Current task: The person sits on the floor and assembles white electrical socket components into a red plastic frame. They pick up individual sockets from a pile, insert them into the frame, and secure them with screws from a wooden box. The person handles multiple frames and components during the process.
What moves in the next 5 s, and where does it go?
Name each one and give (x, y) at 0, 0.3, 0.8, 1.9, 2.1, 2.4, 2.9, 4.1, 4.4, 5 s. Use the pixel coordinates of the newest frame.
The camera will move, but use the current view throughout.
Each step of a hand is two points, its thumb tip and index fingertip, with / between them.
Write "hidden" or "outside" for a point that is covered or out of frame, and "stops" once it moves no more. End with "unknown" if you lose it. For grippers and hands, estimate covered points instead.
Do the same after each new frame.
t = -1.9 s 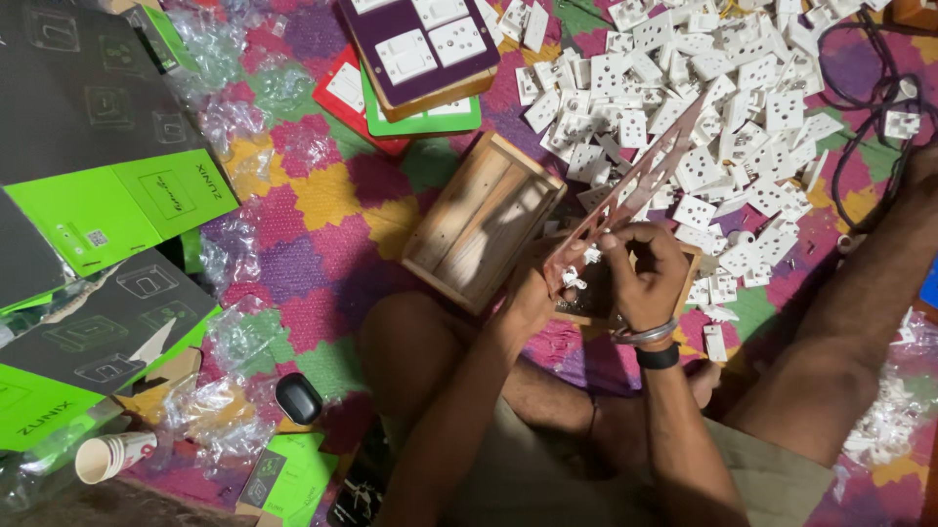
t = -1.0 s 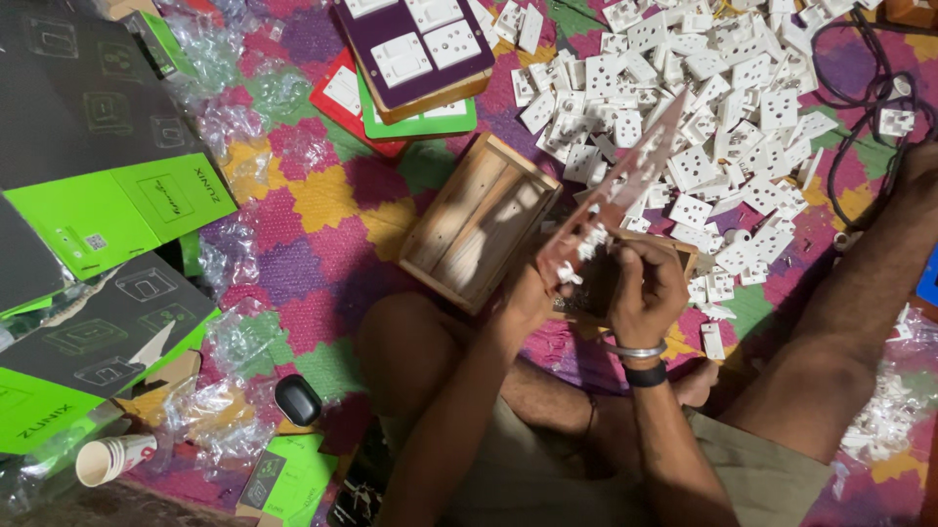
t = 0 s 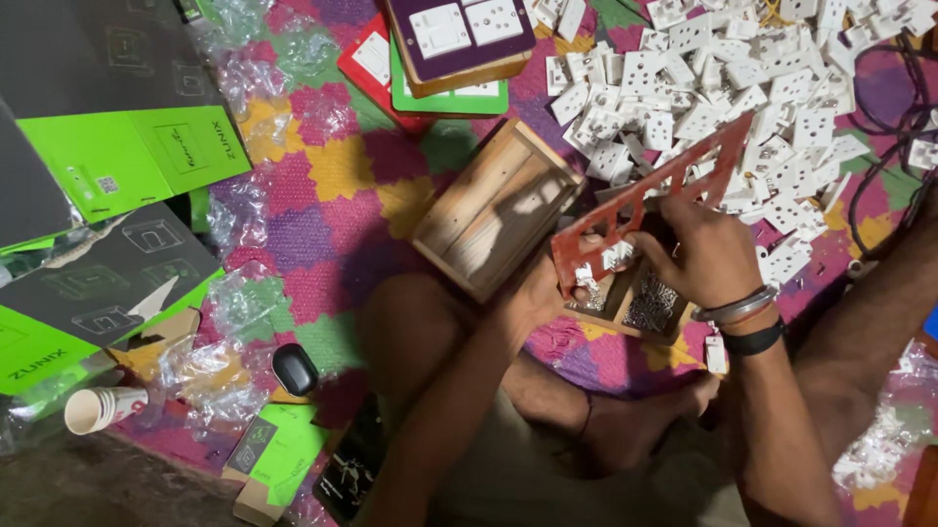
red plastic switchboard frame: (649, 202) (648, 206) (644, 275) (601, 174) (578, 151) (596, 165) (694, 243) (690, 253) (691, 263) (679, 270)
left hand: (581, 234)/(603, 226) (592, 246)/(603, 232) (618, 281)/(619, 258) (552, 240)/(572, 227) (526, 218)/(545, 205) (540, 226)/(558, 219) (610, 283)/(618, 248) (627, 297)/(617, 264) (629, 300)/(612, 271) (627, 307)/(613, 273)
right hand: (631, 234)/(658, 212) (682, 198)/(697, 190) (643, 245)/(648, 243) (772, 145)/(780, 139) (667, 280)/(675, 267) (644, 304)/(649, 299) (755, 302)/(754, 293) (662, 311)/(643, 259) (695, 329)/(636, 258) (683, 320)/(641, 274)

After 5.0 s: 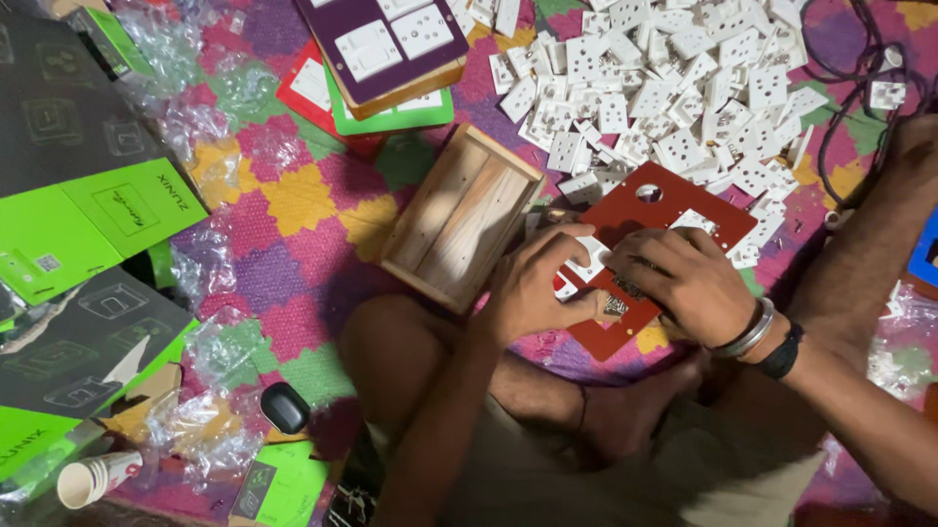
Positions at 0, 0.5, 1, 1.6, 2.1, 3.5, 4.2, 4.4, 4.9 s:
red plastic switchboard frame: (645, 252) (655, 239) (576, 199) (565, 158) (570, 159) (611, 177) (603, 177) (607, 185) (605, 186)
left hand: (598, 296)/(579, 263) (591, 284)/(602, 242) (526, 227)/(577, 224) (521, 226)/(557, 202) (517, 220)/(555, 206) (545, 243)/(566, 233) (529, 240)/(564, 233) (555, 245)/(572, 229) (548, 245)/(564, 230)
right hand: (657, 301)/(608, 260) (663, 252)/(654, 215) (592, 199)/(583, 148) (580, 284)/(578, 262) (583, 281)/(588, 273) (610, 209)/(618, 209) (595, 227)/(610, 222) (605, 214)/(615, 218) (610, 213)/(626, 215)

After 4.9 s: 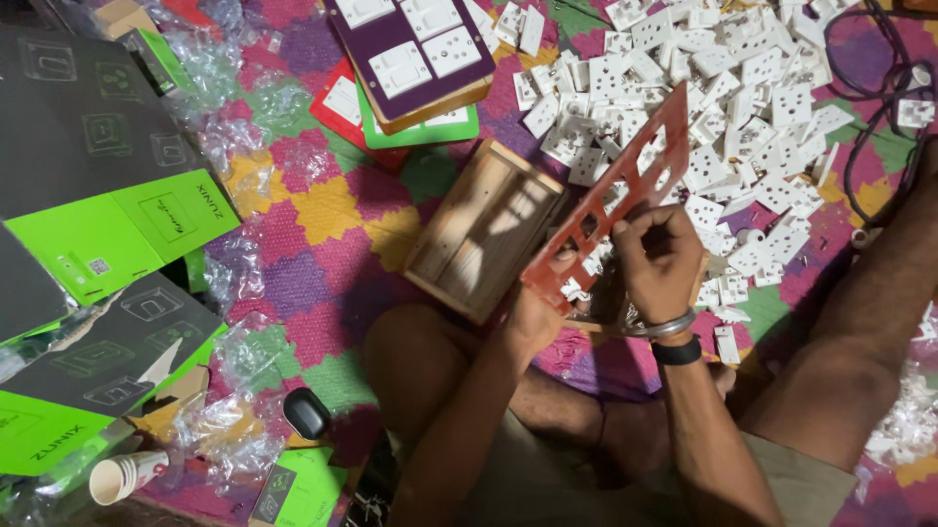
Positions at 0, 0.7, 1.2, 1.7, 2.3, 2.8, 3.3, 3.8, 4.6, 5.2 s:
red plastic switchboard frame: (611, 198) (581, 180) (590, 177) (601, 183) (607, 189) (616, 194) (628, 198) (672, 245) (638, 233) (563, 202)
left hand: (555, 256)/(570, 241) (541, 240)/(552, 224) (539, 242)/(552, 229) (546, 243)/(566, 233) (558, 246)/(578, 236) (559, 254)/(580, 238) (572, 258)/(585, 251) (607, 298)/(613, 235) (522, 228)/(563, 224) (458, 226)/(503, 202)
right hand: (617, 226)/(633, 228) (577, 300)/(576, 285) (589, 300)/(589, 289) (601, 256)/(603, 245) (591, 250)/(596, 240) (602, 239)/(616, 235) (613, 243)/(630, 237) (700, 247)/(683, 237) (709, 277)/(690, 253) (727, 284)/(748, 260)

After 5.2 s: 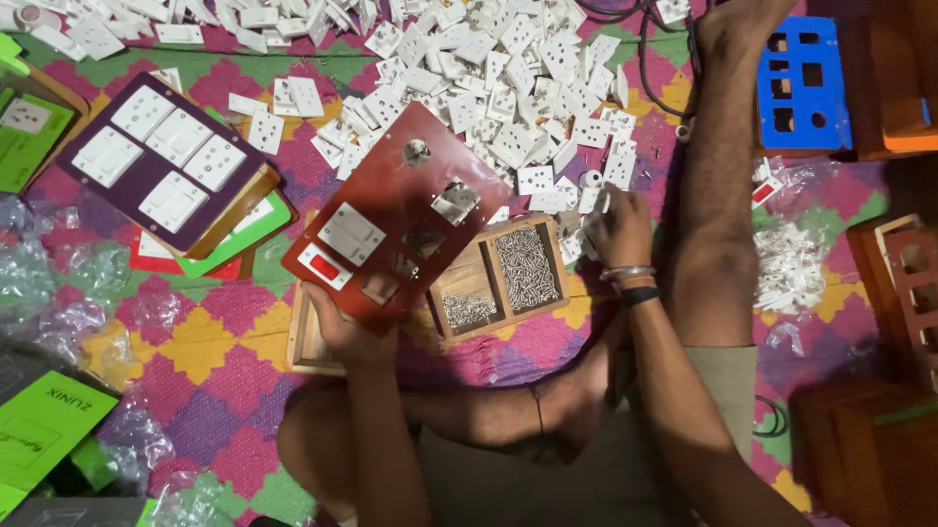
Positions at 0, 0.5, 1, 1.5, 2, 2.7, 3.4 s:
red plastic switchboard frame: (396, 214) (394, 211) (404, 213) (416, 212) (453, 209) (472, 203) (498, 212)
white electrical socket: hidden (603, 262) (596, 249) (577, 246) (636, 222) (575, 237) (450, 288)
left hand: (298, 284)/(336, 240) (298, 282)/(333, 234) (311, 278)/(344, 237) (330, 274)/(357, 233) (369, 266)/(397, 234) (396, 255)/(431, 230) (408, 252)/(446, 223)
right hand: (600, 217)/(608, 187) (599, 269)/(613, 248) (595, 262)/(601, 234) (576, 254)/(592, 227) (637, 224)/(641, 210) (584, 238)/(590, 220) (462, 288)/(458, 264)

